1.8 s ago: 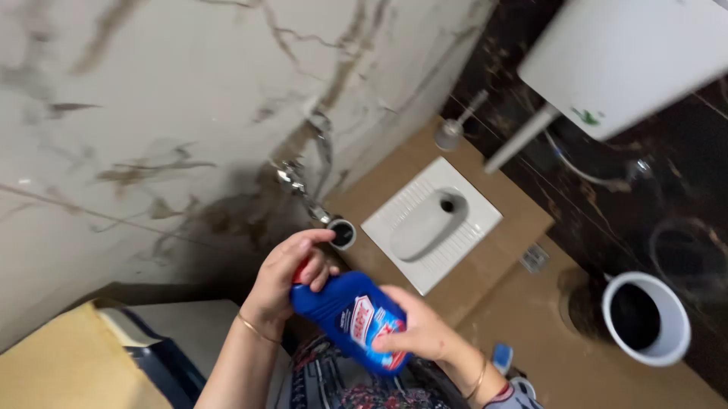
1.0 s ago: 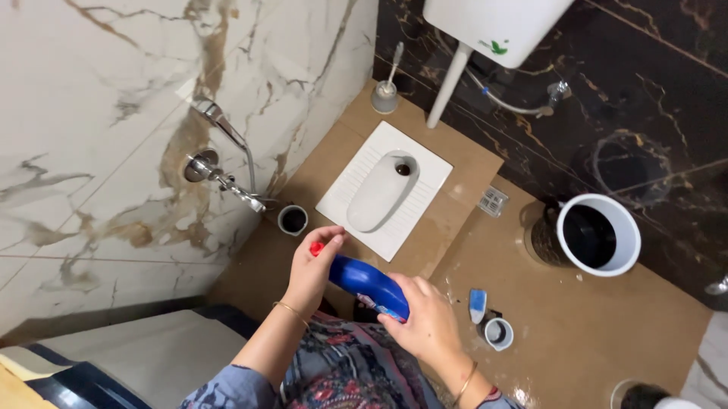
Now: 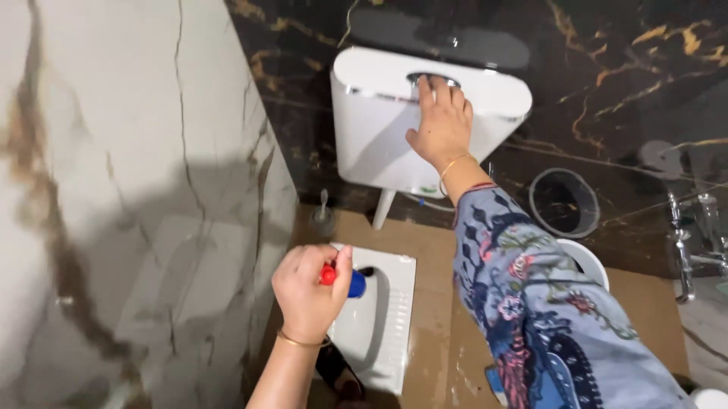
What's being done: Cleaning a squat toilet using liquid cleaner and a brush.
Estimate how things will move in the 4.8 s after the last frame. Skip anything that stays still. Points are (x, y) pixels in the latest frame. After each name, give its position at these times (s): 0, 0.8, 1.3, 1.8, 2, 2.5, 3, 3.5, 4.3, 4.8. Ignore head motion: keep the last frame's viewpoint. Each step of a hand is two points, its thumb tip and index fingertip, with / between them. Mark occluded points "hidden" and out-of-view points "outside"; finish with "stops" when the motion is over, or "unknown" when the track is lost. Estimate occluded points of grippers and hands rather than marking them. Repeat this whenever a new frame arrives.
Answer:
blue toilet cleaner bottle: (351, 283) (333, 334) (301, 394) (265, 357) (215, 397) outside outside outside (238, 362) (246, 314)
red bottle cap: (328, 275) (251, 315) (218, 407) outside outside outside outside outside outside outside
left hand: (349, 250)/(334, 263) (267, 282)/(272, 278) (223, 401)/(221, 392) outside outside outside outside outside outside outside
right hand: (411, 132)/(424, 77) (342, 304)/(327, 331) outside/(303, 374) (274, 378)/(274, 328) outside/(237, 386) outside outside outside (241, 370)/(243, 332) (249, 321)/(249, 289)

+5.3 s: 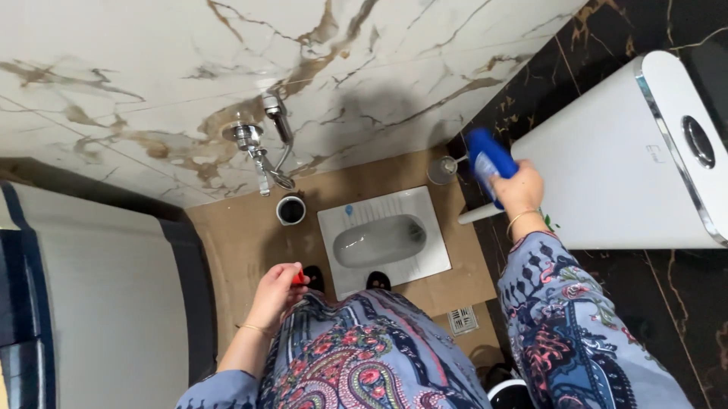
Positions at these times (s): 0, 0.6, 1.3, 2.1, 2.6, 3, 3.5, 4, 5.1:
blue toilet cleaner bottle: (490, 162) (516, 234) (522, 184) (456, 187) (380, 193) (398, 222) (470, 289) (535, 308) (487, 320)
red bottle cap: (298, 278) (312, 275) (315, 277) (318, 272) (311, 268) (303, 280) (320, 284) (371, 299) hidden
left hand: (295, 264)/(300, 270) (309, 255)/(313, 261) (315, 262)/(317, 267) (318, 257)/(318, 263) (307, 258)/(311, 263) (304, 270)/(307, 277) (325, 272)/(325, 279) (376, 284)/(374, 291) (443, 322)/(436, 329)
right hand: (489, 182)/(509, 168) (520, 227)/(544, 215) (521, 193)/(549, 163) (464, 190)/(476, 168) (387, 217)/(397, 186) (401, 240)/(416, 218) (470, 291)/(497, 288) (533, 316)/(567, 310) (492, 327)/(503, 331)

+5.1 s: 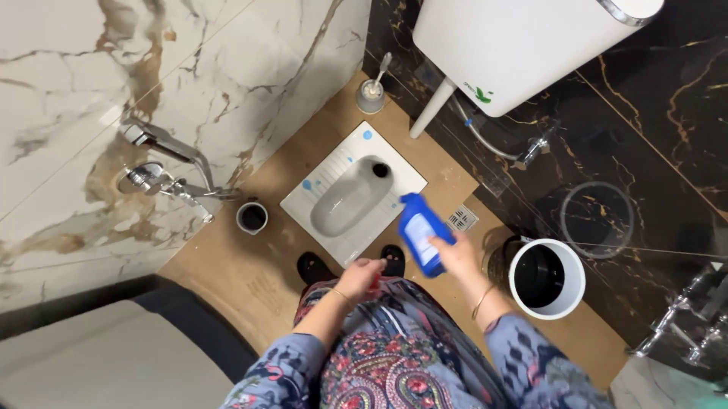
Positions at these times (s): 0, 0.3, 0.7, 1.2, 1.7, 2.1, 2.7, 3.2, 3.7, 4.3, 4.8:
blue toilet cleaner bottle: (425, 235) (381, 265) (364, 281) (365, 268) (379, 264) (393, 257) (379, 237) (383, 220) (397, 208) (385, 221) (397, 240)
red bottle cap: hidden hidden hidden hidden hidden hidden hidden (349, 238) (344, 236) (365, 236) hidden
left hand: (381, 261)/(381, 269) (372, 250)/(393, 263) (358, 271)/(375, 284) (363, 259)/(373, 278) (367, 245)/(384, 265) (360, 237)/(391, 256) (359, 220)/(387, 235) (340, 209)/(368, 224) (328, 205)/(355, 225) (352, 205)/(379, 223) (395, 229)/(396, 246)
right hand: (430, 240)/(446, 237) (375, 288)/(385, 291) (363, 296)/(367, 304) (366, 274)/(369, 285) (373, 264)/(378, 265) (399, 253)/(406, 242) (381, 238)/(397, 220) (383, 220)/(387, 213) (390, 214)/(394, 208) (384, 221)/(392, 208) (400, 232)/(399, 239)

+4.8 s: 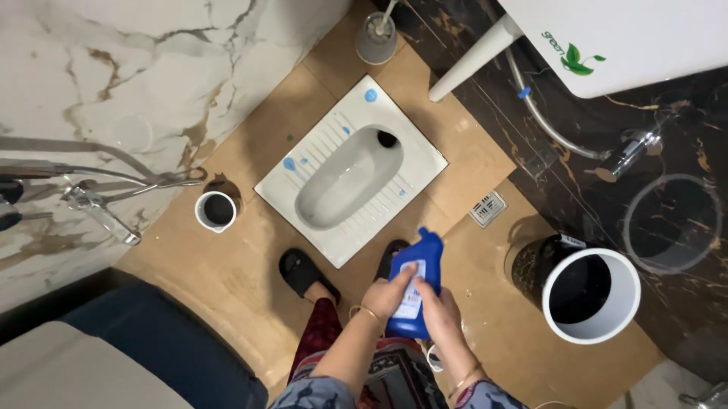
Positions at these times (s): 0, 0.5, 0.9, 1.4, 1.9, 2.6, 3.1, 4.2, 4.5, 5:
blue toilet cleaner bottle: (413, 284) (406, 309) (401, 308) (390, 294) (390, 354) outside outside hidden hidden hidden
small light blue nozzle plug: hidden hidden hidden (425, 272) (450, 323) outside outside hidden hidden hidden
left hand: (410, 265)/(408, 283) (409, 297)/(399, 305) (403, 298)/(397, 312) (382, 320)/(356, 306) (371, 395)/(340, 364) outside unknown
right hand: (420, 280)/(417, 284) (411, 305)/(409, 307) (408, 311)/(408, 307) (428, 260)/(432, 269) (449, 303)/(466, 323) outside outside unknown

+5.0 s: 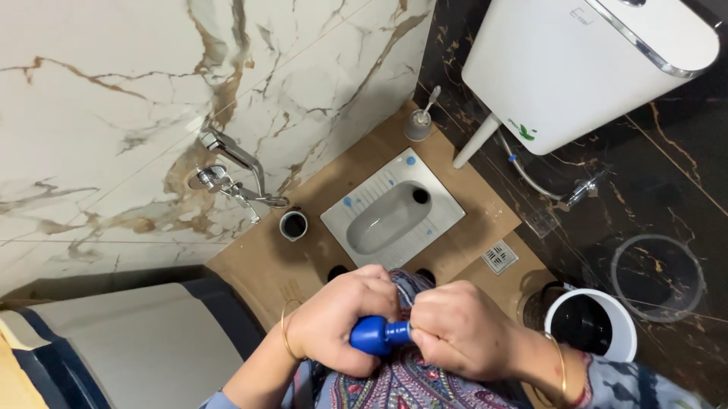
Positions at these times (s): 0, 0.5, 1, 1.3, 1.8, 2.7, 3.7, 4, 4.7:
blue toilet cleaner bottle: (372, 334) (376, 338) (397, 300) (448, 285) (470, 275) (124, 298) (149, 201) (171, 262) (185, 281)
small light blue nozzle plug: (411, 332) (416, 331) (483, 255) (509, 266) (509, 306) outside hidden hidden hidden
left hand: (367, 368)/(385, 329) (369, 373)/(383, 331) (405, 324)/(403, 287) (456, 314)/(464, 271) (487, 314)/(497, 271) (148, 292)/(89, 282) (101, 196)/(78, 149) (156, 265)/(129, 242) (170, 281)/(156, 268)
right hand: (416, 340)/(434, 337) (431, 326)/(442, 318) (489, 256)/(483, 272) (510, 264)/(499, 254) (534, 311)/(519, 309) outside outside (462, 137)/(455, 134) (526, 221)/(522, 219)

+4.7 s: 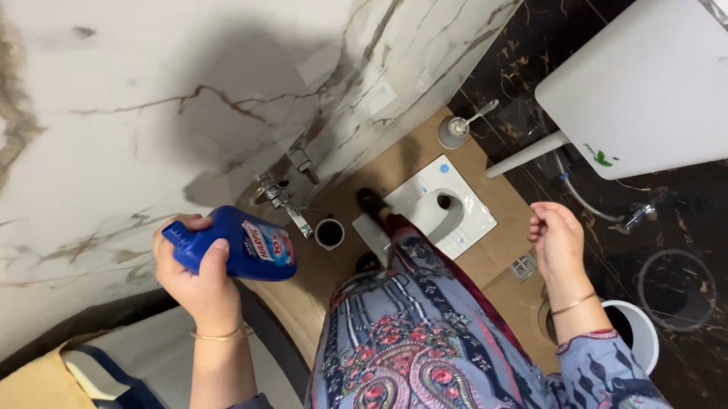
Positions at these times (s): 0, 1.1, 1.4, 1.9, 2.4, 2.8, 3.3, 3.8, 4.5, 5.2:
blue toilet cleaner bottle: (237, 245) (171, 286) (331, 252) (511, 302) (674, 400) outside outside outside outside outside
left hand: (223, 245)/(209, 232) (163, 287)/(142, 269) (341, 271)/(337, 234) (523, 302)/(543, 269) (685, 345)/(700, 336) outside outside outside outside outside
right hand: (540, 209)/(536, 208) (434, 181)/(425, 177) (406, 271)/(405, 233) (497, 329)/(502, 288) (661, 401)/(685, 405) outside outside outside outside outside

